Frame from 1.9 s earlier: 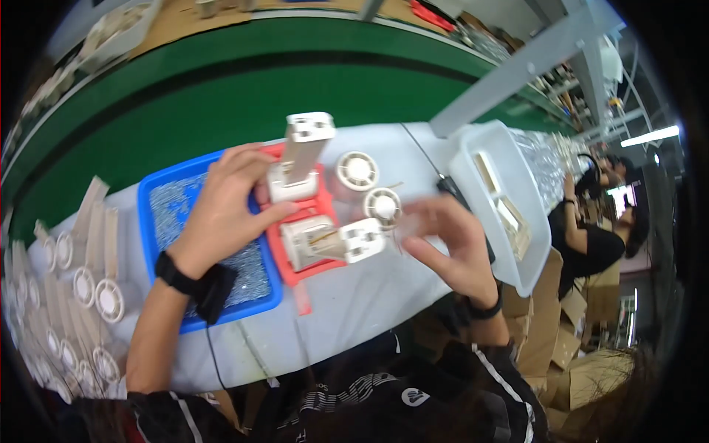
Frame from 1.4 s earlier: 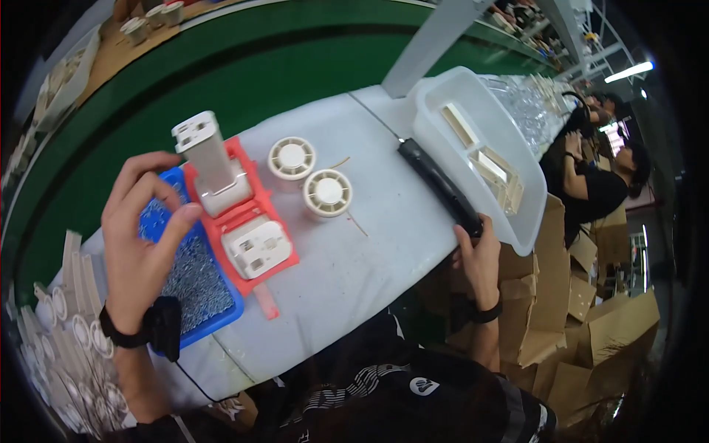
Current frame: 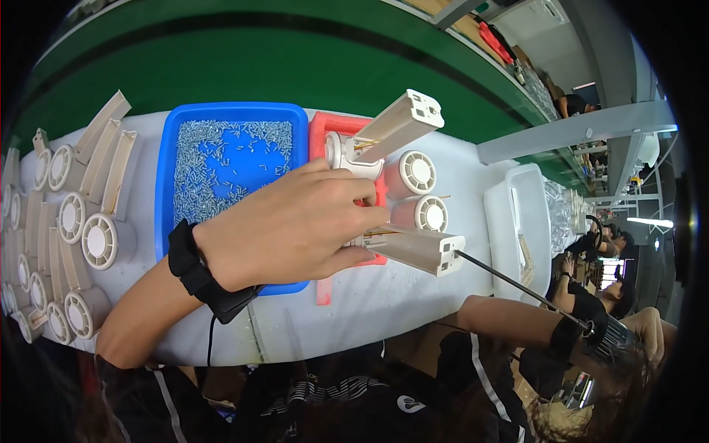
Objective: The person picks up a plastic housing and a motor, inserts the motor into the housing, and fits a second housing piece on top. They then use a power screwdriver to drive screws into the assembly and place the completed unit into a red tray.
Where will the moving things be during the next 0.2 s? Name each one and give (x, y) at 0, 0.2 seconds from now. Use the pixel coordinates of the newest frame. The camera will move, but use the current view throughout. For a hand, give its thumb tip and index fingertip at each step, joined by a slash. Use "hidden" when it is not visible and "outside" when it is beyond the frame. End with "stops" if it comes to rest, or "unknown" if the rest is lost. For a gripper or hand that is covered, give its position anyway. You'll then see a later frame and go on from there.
white fan assembly with handle: (408, 248) (418, 260)

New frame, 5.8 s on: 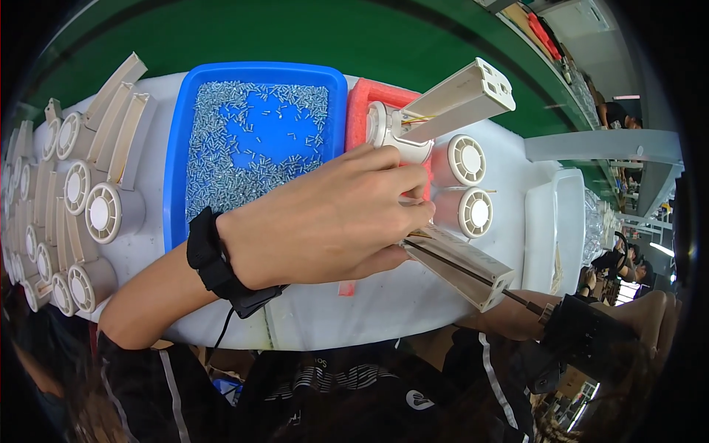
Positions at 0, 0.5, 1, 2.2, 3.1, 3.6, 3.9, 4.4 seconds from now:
black power screwdriver: hidden (630, 354) (629, 292) (591, 272) (590, 262) (595, 257) (589, 251) (600, 259)
white fan assembly with handle: (434, 115) (434, 115) (419, 122) (438, 167) (435, 165) (436, 164) (432, 160) (427, 161)
white fan assembly with handle: (454, 264) (432, 240) stops
left hand: (395, 254)/(418, 219) (379, 228)/(407, 180) (405, 154)/(404, 115) (393, 172)/(421, 146) (393, 169)/(414, 143) stops

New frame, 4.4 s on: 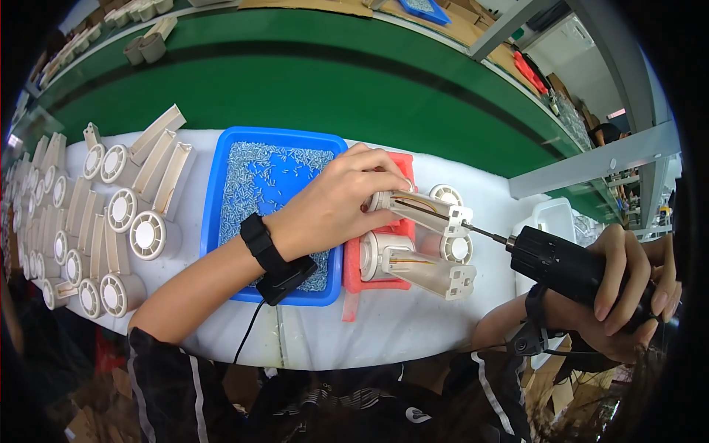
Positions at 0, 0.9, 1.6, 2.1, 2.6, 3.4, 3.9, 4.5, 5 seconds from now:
black power screwdriver: (565, 267) (555, 266) (607, 310) (559, 266) (488, 329) (492, 280) stops
white fan assembly with handle: (414, 208) (415, 213) (409, 198) (422, 180) (422, 17) (262, 47) stops
white fan assembly with handle: (414, 267) (414, 267) (414, 267) (402, 228) (378, 80) (255, 70) stops
round white fan motor head: (444, 197) (444, 197) (444, 197) (444, 197) (444, 197) (438, 206) (382, 171) (389, 184) (386, 184)
round white fan motor head: (454, 248) (454, 248) (454, 248) (454, 248) (454, 248) (454, 248) (440, 235) (361, 249) (375, 249)
left hand: (390, 216)/(405, 192) (391, 217)/(405, 194) (402, 219)/(411, 189) (405, 251)/(416, 208) (395, 91)/(396, 47) (403, 207)/(441, 190) (372, 189)/(368, 146) (358, 182)/(364, 152) (354, 219)/(364, 201)

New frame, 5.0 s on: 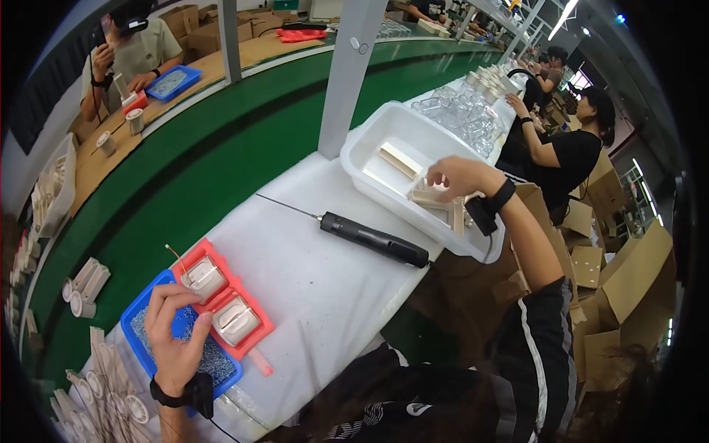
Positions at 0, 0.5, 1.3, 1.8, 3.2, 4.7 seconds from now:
white plastic handle housing: hidden (428, 178) (322, 255) (326, 255) (255, 330) (228, 330)
left hand: (205, 317)/(196, 304) (210, 323)/(200, 308) (250, 330)/(237, 302) (249, 333)/(240, 304) (249, 324)/(251, 313) (255, 339)/(239, 297)
right hand: (437, 192)/(431, 179) (440, 194)/(432, 167) (342, 273)/(316, 236) (344, 259)/(332, 251) (305, 323)/(270, 286) (275, 308)/(212, 323)

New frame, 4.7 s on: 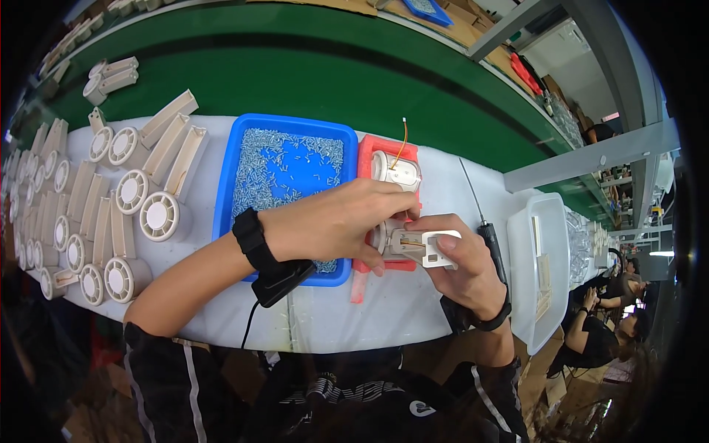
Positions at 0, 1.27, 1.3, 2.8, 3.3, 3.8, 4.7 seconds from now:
round white fan motor head: (395, 172) (395, 172) (395, 172) (393, 178) (395, 182) (381, 177) (387, 177)
white plastic handle housing: (438, 233) (438, 233) (438, 233) (512, 191) (482, 147) (423, 158) (419, 167)
left hand: (380, 262)/(413, 220) (375, 265)/(404, 230) (375, 265)/(405, 231) (394, 172)/(393, 163) (399, 180)/(400, 174) (391, 199)/(359, 181) (390, 206)/(359, 190)
right hand: (418, 254)/(429, 229) (413, 270)/(432, 252) (413, 270)/(435, 253) (519, 180)/(521, 155) (453, 163)/(501, 116) (409, 183)/(458, 140) (413, 192)/(422, 145)

